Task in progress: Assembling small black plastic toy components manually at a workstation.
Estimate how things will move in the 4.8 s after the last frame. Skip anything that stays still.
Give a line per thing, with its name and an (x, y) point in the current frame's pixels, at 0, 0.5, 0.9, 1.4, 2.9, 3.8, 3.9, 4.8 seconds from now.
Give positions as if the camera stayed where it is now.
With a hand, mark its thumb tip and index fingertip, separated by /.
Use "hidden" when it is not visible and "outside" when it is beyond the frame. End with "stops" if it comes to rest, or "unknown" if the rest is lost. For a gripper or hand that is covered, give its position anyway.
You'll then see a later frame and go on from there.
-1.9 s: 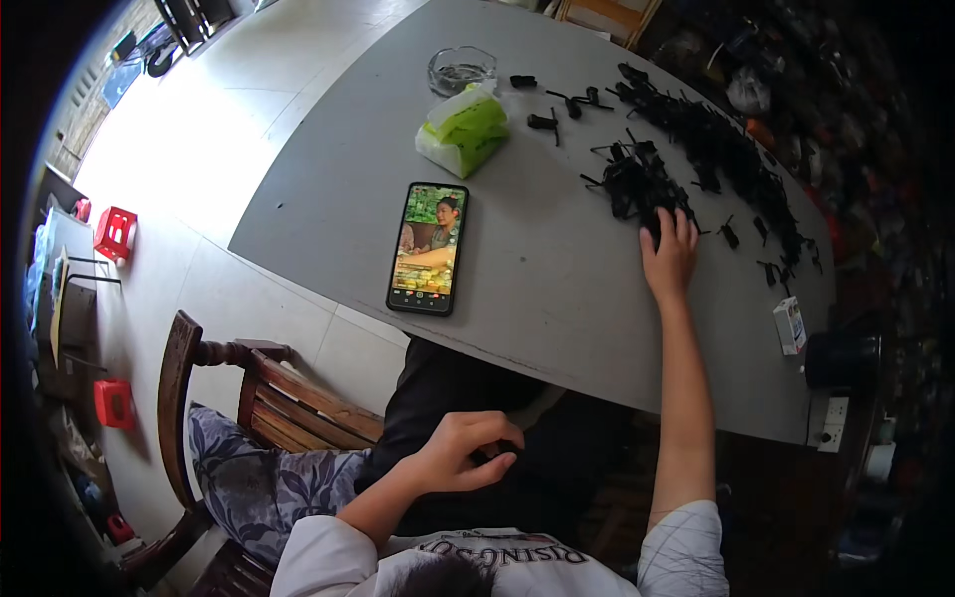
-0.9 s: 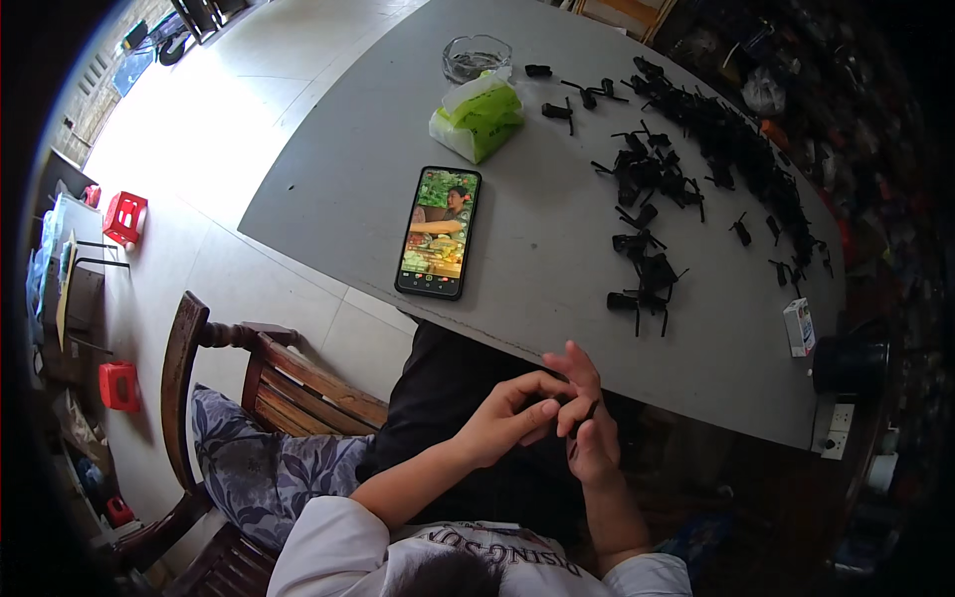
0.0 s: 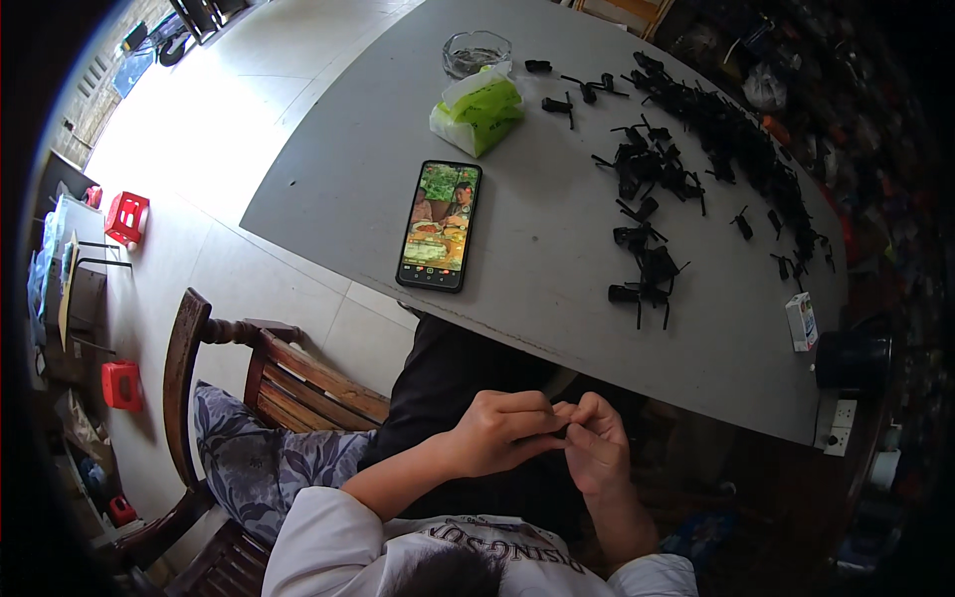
black plastic toy part with stem: (564, 430) (573, 440) (564, 476) (537, 494) hidden hidden hidden hidden
black plastic toy part with stem: (624, 294) (624, 294) (624, 294) (624, 294) (556, 440) (570, 447) (574, 452) (540, 479)
left hand: (557, 446)/(561, 423) (560, 459)/(571, 436) (542, 481)/(555, 459) (525, 504)/(539, 487) (549, 450)/(559, 425) (556, 455)/(569, 424) (554, 464)/(568, 436) (532, 500)/(538, 473)
right hand: (572, 431)/(583, 425) (600, 425)/(565, 430) (581, 467)/(532, 455) (535, 506)/(520, 496) (573, 456)/(560, 423) (585, 420)/(580, 420) (587, 426)/(569, 429) (529, 496)/(526, 475)

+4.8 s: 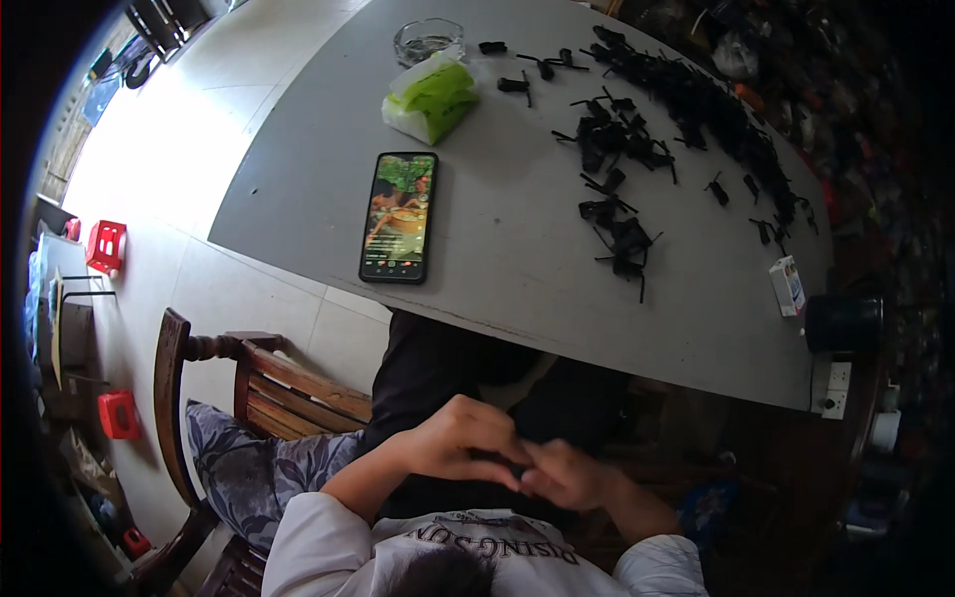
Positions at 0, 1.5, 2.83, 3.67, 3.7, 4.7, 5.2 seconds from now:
black plastic toy part with stem: (628, 269) (551, 439) (553, 444) (525, 491) (525, 491) hidden hidden
black plastic toy part with stem: hidden (622, 249) (622, 249) (622, 249) (622, 249) (635, 280) (616, 307)
black plastic toy part with stem: hidden (631, 233) (631, 233) (631, 233) (631, 233) (652, 263) (666, 297)
left hand: (515, 492)/(519, 463) (530, 441)/(532, 425) (538, 455)/(555, 427) (515, 505)/(530, 482) (513, 505)/(529, 482) (535, 414)/(536, 401) (538, 379)/(555, 348)
right hand: (515, 487)/(511, 465) (586, 455)/(563, 427) (568, 419)/(545, 415) (521, 501)/(514, 486) (519, 501)/(514, 486) (630, 281)/(641, 275) (589, 334)/(604, 320)

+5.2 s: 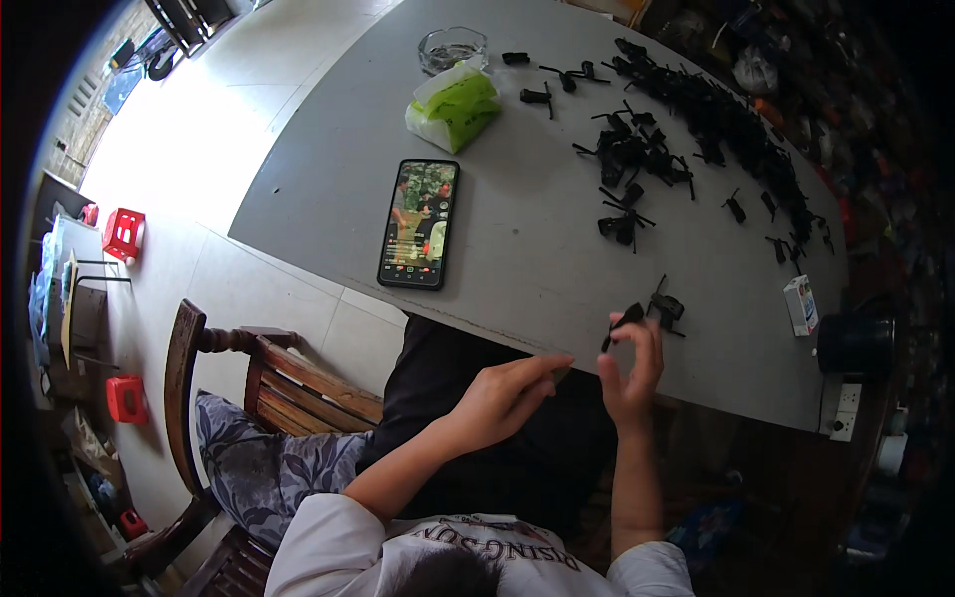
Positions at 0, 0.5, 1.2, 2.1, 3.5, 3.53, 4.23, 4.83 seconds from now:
black plastic toy part with stem: (628, 318) (555, 428) (566, 395) (570, 410) hidden hidden hidden hidden
black plastic toy part with stem: (666, 316) (666, 316) (666, 316) (666, 316) (557, 411) (559, 407) (550, 432) (546, 456)
left hand: (549, 386)/(567, 357) (552, 444)/(556, 419) (555, 417)/(556, 379) (548, 424)/(568, 396) (547, 426)/(558, 405) (548, 424)/(560, 403) (543, 444)/(556, 415) (532, 471)/(539, 447)
right hand: (601, 344)/(617, 331) (576, 421)/(568, 415) (561, 410)/(569, 383) (571, 408)/(581, 404) (556, 430)/(564, 413) (558, 423)/(567, 409) (567, 407)/(548, 405) (562, 450)/(527, 441)

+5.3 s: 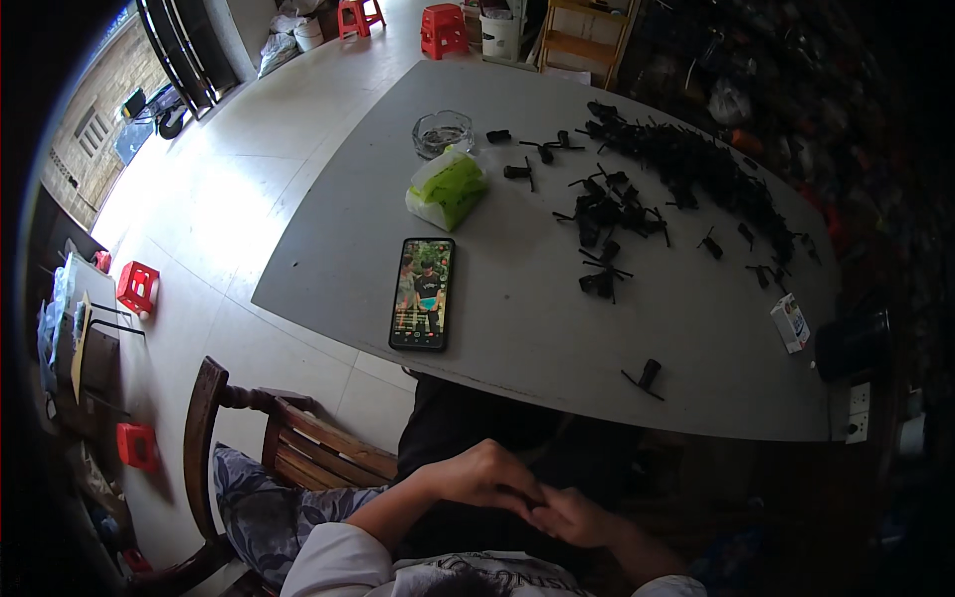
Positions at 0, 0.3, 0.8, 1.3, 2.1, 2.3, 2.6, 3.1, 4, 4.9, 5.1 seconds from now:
black plastic toy part with stem: (649, 373) (651, 370) (645, 374) (552, 423) (529, 515) (548, 458) (558, 451) (554, 473) hidden hidden hidden
black plastic toy part with stem: (594, 282) (594, 282) (594, 282) (594, 282) (594, 282) (594, 282) (594, 282) (594, 282) (595, 285) (543, 448) (546, 445)
left hand: (526, 515)/(537, 499) (435, 403)/(449, 406) (417, 321)/(428, 295) (547, 437)/(554, 412) (517, 523)/(534, 510) (538, 484)/(542, 463) (539, 468)/(543, 445) (540, 482)/(559, 463) (491, 417)/(504, 432) (527, 457)/(532, 439) (533, 457)/(543, 438)
right hand: (531, 516)/(524, 500) (624, 399)/(643, 373) (628, 394)/(641, 373) (567, 434)/(565, 436) (522, 530)/(516, 512) (545, 479)/(549, 455) (562, 477)/(581, 434) (560, 485)/(568, 466) (605, 287)/(601, 272) (556, 458)/(541, 437) (549, 452)/(554, 443)

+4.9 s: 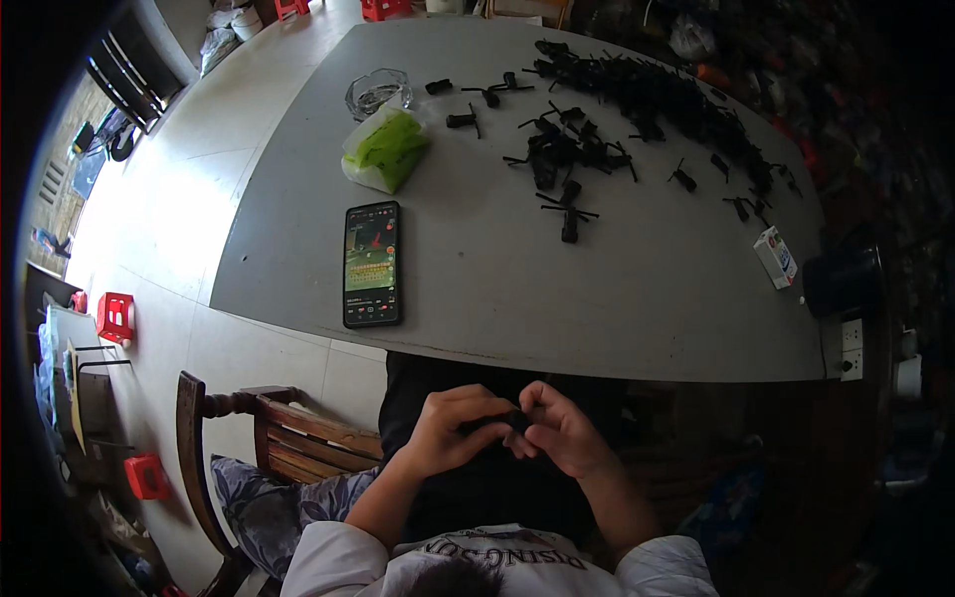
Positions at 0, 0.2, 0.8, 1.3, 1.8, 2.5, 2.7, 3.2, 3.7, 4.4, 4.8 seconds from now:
black plastic toy part with stem: (516, 422) (519, 418) (529, 433) (542, 431) (526, 480) hidden hidden hidden hidden hidden hidden
black plastic toy part with stem: (570, 228) (570, 228) (570, 228) (570, 228) (570, 228) (570, 228) (574, 222) (536, 372) (525, 415) (533, 441) (527, 450)
left hand: (504, 429)/(507, 409) (511, 428)/(518, 407) (510, 443)/(526, 416) (529, 455)/(525, 427) (510, 495)/(516, 468) (495, 422)/(507, 382) (479, 409)/(491, 384) (528, 400)/(517, 372) (506, 420)/(514, 399) (523, 458)/(530, 429) (523, 464)/(519, 438)
right hand: (534, 428)/(518, 406) (527, 420)/(532, 410) (531, 411)/(522, 416) (544, 399)/(534, 419) (520, 500)/(502, 480) (559, 265)/(570, 250) (562, 232)/(570, 214) (542, 368)/(536, 347) (530, 430)/(528, 416) (550, 414)/(531, 420) (545, 432)/(519, 442)

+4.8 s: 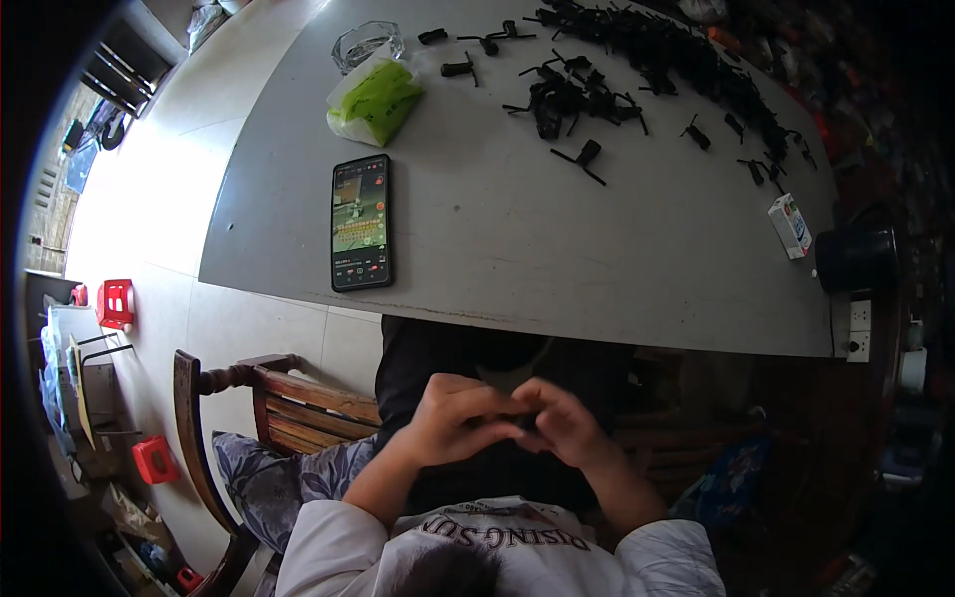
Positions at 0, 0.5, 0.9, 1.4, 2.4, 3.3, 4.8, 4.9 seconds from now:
black plastic toy part with stem: (527, 422) (499, 430) hidden hidden hidden hidden hidden hidden
black plastic toy part with stem: (586, 155) (586, 155) (592, 163) (541, 358) (526, 424) (517, 409) hidden hidden
bunch of black plastic toy parts: (571, 97) (571, 97) (571, 97) (571, 97) (571, 97) (571, 97) (596, 228) (598, 228)
left hand: (523, 436)/(519, 407) (499, 439)/(500, 415) (445, 370)/(460, 379) (497, 363)/(494, 337) (523, 440)/(528, 409) (525, 415)/(536, 382) (476, 303)/(470, 304) (470, 305)/(464, 301)
right hand: (547, 400)/(519, 411) (499, 438)/(496, 426) (569, 191)/(570, 172) (572, 359)/(533, 382) (516, 445)/(515, 419) (535, 395)/(535, 385) (572, 234)/(591, 215) (579, 230)/(597, 214)

